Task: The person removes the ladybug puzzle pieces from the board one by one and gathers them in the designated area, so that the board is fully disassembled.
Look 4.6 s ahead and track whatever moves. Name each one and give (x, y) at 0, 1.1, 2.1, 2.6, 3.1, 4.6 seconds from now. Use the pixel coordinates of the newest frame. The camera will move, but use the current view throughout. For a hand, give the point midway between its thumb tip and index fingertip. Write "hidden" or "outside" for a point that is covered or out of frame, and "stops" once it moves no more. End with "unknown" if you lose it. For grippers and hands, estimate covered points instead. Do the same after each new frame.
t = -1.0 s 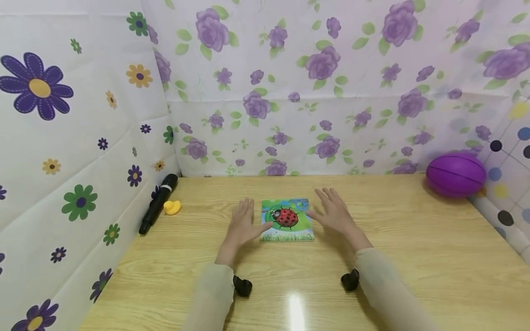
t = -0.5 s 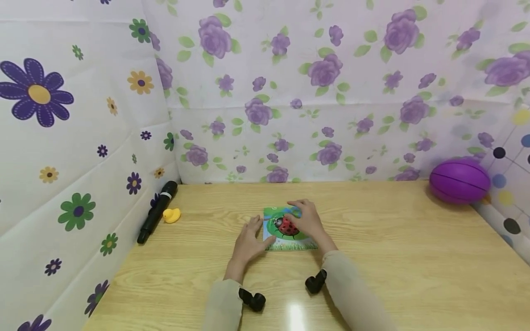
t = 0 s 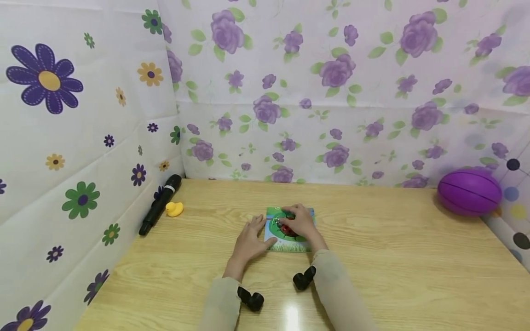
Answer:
green corner puzzle piece: (276, 214) (276, 214) (275, 212) (282, 208) (320, 206) (338, 210)
right hand: (277, 213) (277, 212) (280, 207) (285, 202) (322, 200) (332, 197)

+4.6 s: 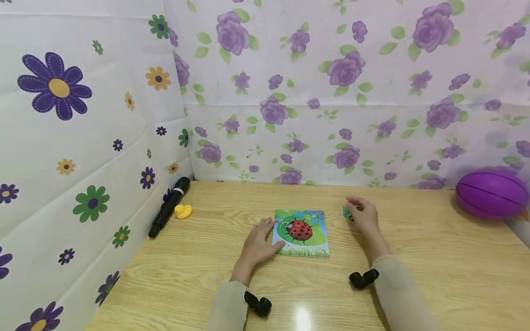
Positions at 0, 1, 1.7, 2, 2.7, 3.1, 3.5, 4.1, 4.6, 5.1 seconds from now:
right hand: (342, 199) (295, 216) stops

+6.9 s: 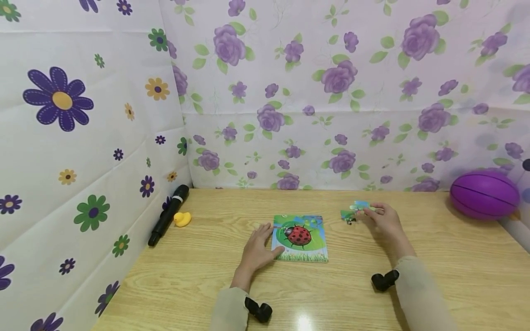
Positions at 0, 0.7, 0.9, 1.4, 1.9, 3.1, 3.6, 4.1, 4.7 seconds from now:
blue and red edge puzzle piece: (361, 207) (368, 215) stops
right hand: (361, 205) (368, 213) (367, 214) (369, 212) (354, 210) (303, 228) stops

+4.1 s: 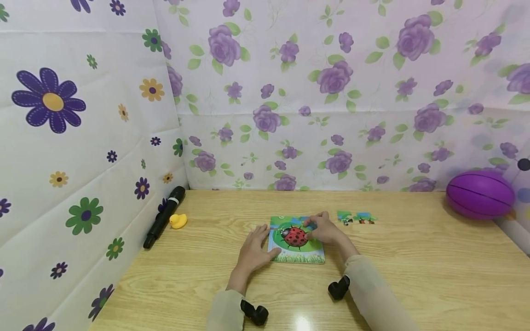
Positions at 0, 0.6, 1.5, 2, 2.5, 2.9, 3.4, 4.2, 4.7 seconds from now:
blue corner puzzle piece: (310, 224) (310, 224) (310, 224) (310, 224) (308, 223) (307, 223) (309, 221) (338, 204) (378, 208)
right hand: (301, 230) (301, 230) (300, 230) (300, 231) (301, 224) (301, 224) (304, 220) (337, 202) (374, 207)

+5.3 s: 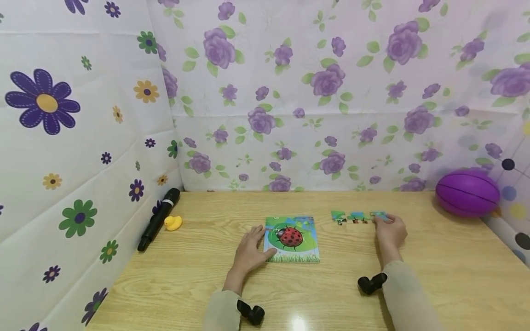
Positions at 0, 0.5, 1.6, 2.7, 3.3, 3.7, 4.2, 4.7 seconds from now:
right hand: (376, 214) (377, 217) (326, 207) (277, 233) stops

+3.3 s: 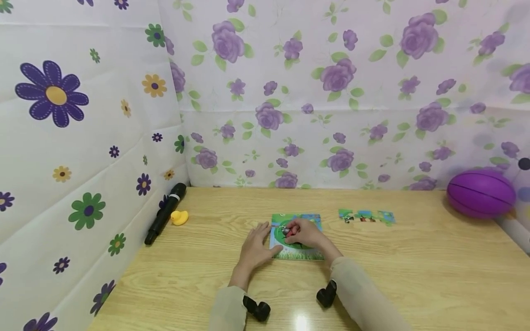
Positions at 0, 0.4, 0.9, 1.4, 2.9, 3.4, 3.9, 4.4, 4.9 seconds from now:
green ladybug-face puzzle piece: (281, 234) (281, 233) (282, 233) (282, 233) (299, 215) (343, 217) (347, 226) stops
right hand: (282, 233) (283, 231) (282, 231) (283, 230) (301, 212) (345, 215) (349, 226) stops

